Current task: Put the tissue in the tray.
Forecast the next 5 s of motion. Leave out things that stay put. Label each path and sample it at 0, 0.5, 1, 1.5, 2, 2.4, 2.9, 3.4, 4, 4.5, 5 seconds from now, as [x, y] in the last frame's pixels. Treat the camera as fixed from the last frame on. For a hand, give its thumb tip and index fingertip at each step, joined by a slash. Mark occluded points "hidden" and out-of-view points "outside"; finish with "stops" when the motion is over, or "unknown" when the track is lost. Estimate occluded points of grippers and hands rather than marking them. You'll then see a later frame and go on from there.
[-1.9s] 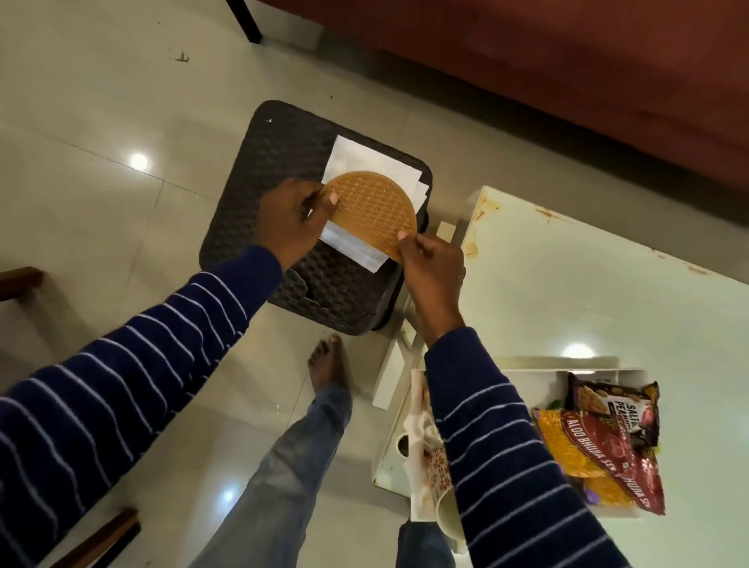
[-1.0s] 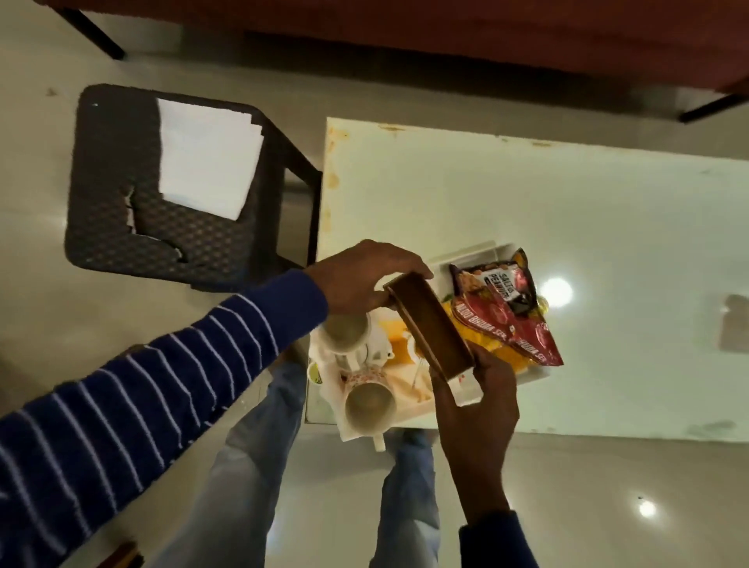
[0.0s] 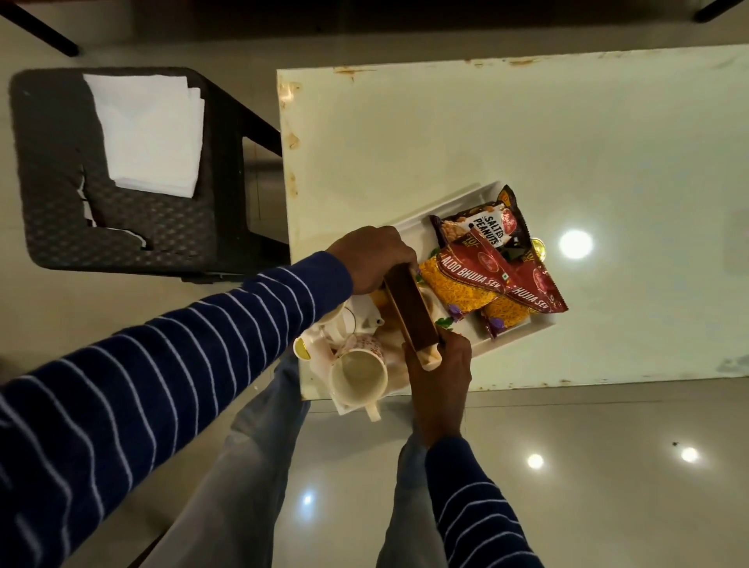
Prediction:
white tissues: [150, 134] [150, 134] [150, 134] [154, 131] [146, 132] [95, 118] [134, 119] [154, 139] [161, 119] [167, 121] [200, 150]
left hand: [381, 280]/[412, 265] [242, 191]/[240, 172] [119, 151]/[96, 158] [142, 163]/[111, 161] [136, 149]/[131, 145] [101, 135]/[106, 122] [75, 113]/[107, 117] [115, 121]/[135, 114] [104, 117]/[125, 114] [116, 118]/[107, 94] [138, 125]/[130, 84]
right hand: [407, 346]/[435, 330] [385, 299]/[434, 271] [193, 140]/[217, 133] [167, 104]/[182, 109] [164, 102]/[172, 106] [92, 164]/[102, 140] [143, 124]/[141, 87] [145, 106]/[149, 95] [167, 87]/[172, 72] [164, 99]/[164, 93] [188, 123]/[188, 127]

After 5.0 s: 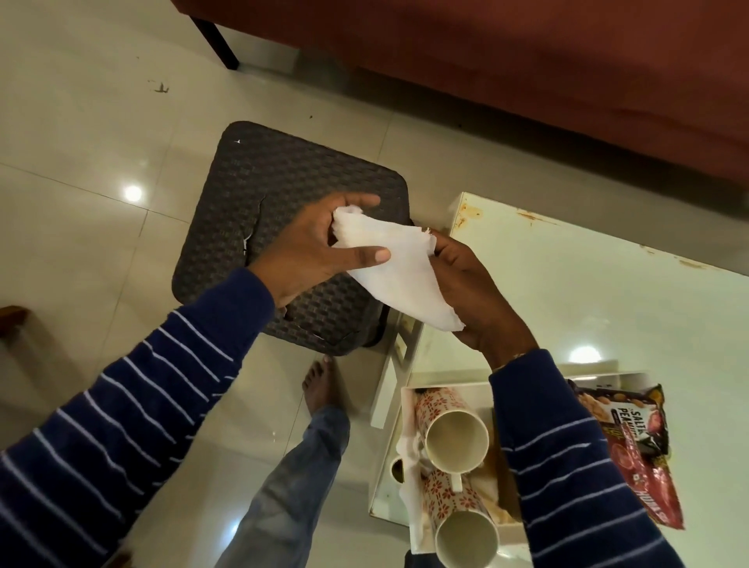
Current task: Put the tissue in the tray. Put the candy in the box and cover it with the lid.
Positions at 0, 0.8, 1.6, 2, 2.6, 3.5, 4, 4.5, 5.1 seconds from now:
brown semicircular napkin holder: [524, 450] [524, 450] [524, 450] [524, 450] [524, 450] [529, 464] [605, 476] [727, 482] [745, 476]
white tissues: [398, 265] [571, 419] [510, 440] [512, 428] [510, 438] [509, 439] [606, 440] [741, 450] outside
white tray with mugs and snack packets: [532, 463] [532, 463] [532, 463] [532, 463] [532, 463] [532, 463] [613, 465] [739, 478] outside
left hand: [386, 255]/[377, 202] [579, 443]/[599, 389] [527, 412]/[543, 419] [515, 398]/[536, 395] [407, 403]/[399, 393] [403, 455]/[413, 466] [485, 427]/[480, 444] [622, 414]/[622, 428] [629, 409]/[618, 430]
right hand: [412, 251]/[399, 244] [608, 460]/[631, 462] [530, 499]/[541, 480] [533, 499]/[543, 478] [720, 561]/[715, 545] [683, 458]/[658, 452] outside/[747, 483] outside outside

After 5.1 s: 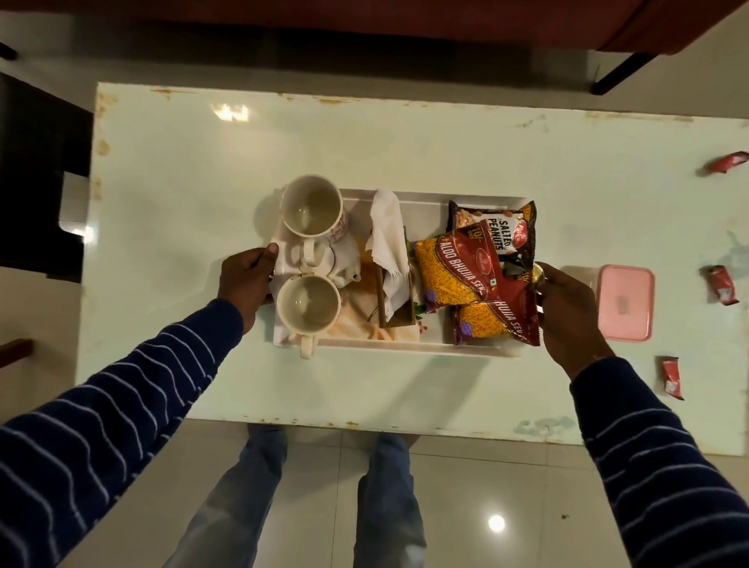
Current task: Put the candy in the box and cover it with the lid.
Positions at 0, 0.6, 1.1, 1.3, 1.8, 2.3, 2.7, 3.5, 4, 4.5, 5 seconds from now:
clear plastic box: [611, 301] [611, 301] [611, 301] [611, 301] [606, 307] [645, 339] [615, 332] [584, 322] [578, 323] [578, 319] [585, 305]
pink lid: [625, 302] [625, 302] [625, 302] [625, 302] [660, 312] outside outside [724, 391] stops
red wrapped candy: [671, 377] [671, 377] [671, 377] [671, 377] [671, 377] [671, 377] [671, 377] [712, 361] [744, 349] [628, 317] [637, 302]
red wrapped candy: [722, 285] [722, 285] [722, 285] [722, 285] [722, 285] [722, 285] [722, 285] [722, 285] [722, 285] [722, 285] [684, 292]
left hand: [273, 246]/[274, 271] [246, 235]/[244, 239] [415, 264]/[403, 245] [514, 337]/[515, 300] [620, 383]/[608, 263] [715, 408]/[707, 308] [677, 402]/[679, 300] [641, 382]/[625, 290] [631, 375]/[616, 291] [626, 369]/[610, 285] [640, 348]/[622, 270]
right hand: [536, 288]/[519, 268] [579, 299]/[573, 285] [583, 310]/[647, 283] [583, 314]/[643, 284] [624, 333]/[681, 293] outside outside [656, 387]/[658, 364] [730, 351]/outside [716, 311]/[718, 275] [689, 321]/[691, 302]

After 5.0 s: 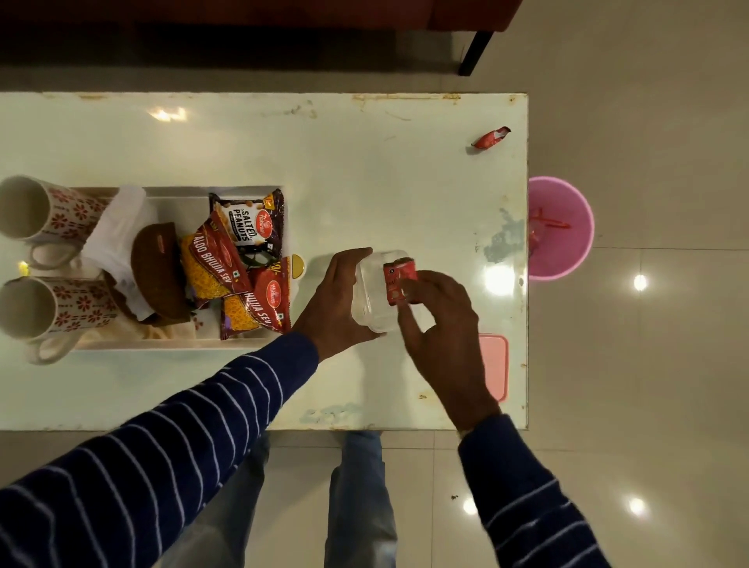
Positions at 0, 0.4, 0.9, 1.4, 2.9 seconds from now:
clear plastic box: [384, 290] [382, 284] [378, 279] [372, 278] [369, 280]
pink lid: [490, 367] [490, 367] [490, 367] [490, 367] [373, 278]
red wrapped candy: [392, 285] [389, 275] [386, 272] [385, 270] hidden
red wrapped candy: [404, 273] [374, 289] [371, 285] [369, 282] hidden
red wrapped candy: [490, 138] [490, 138] [465, 194] [373, 301] hidden
left hand: [391, 330]/[370, 253] [384, 324]/[366, 247] [380, 318]/[363, 245] [373, 316]/[355, 241] [352, 260]/[349, 243]
right hand: [403, 301]/[406, 282] [478, 190]/[477, 146] [465, 191]/[459, 184] [449, 336]/[492, 311] [381, 266]/[401, 234]

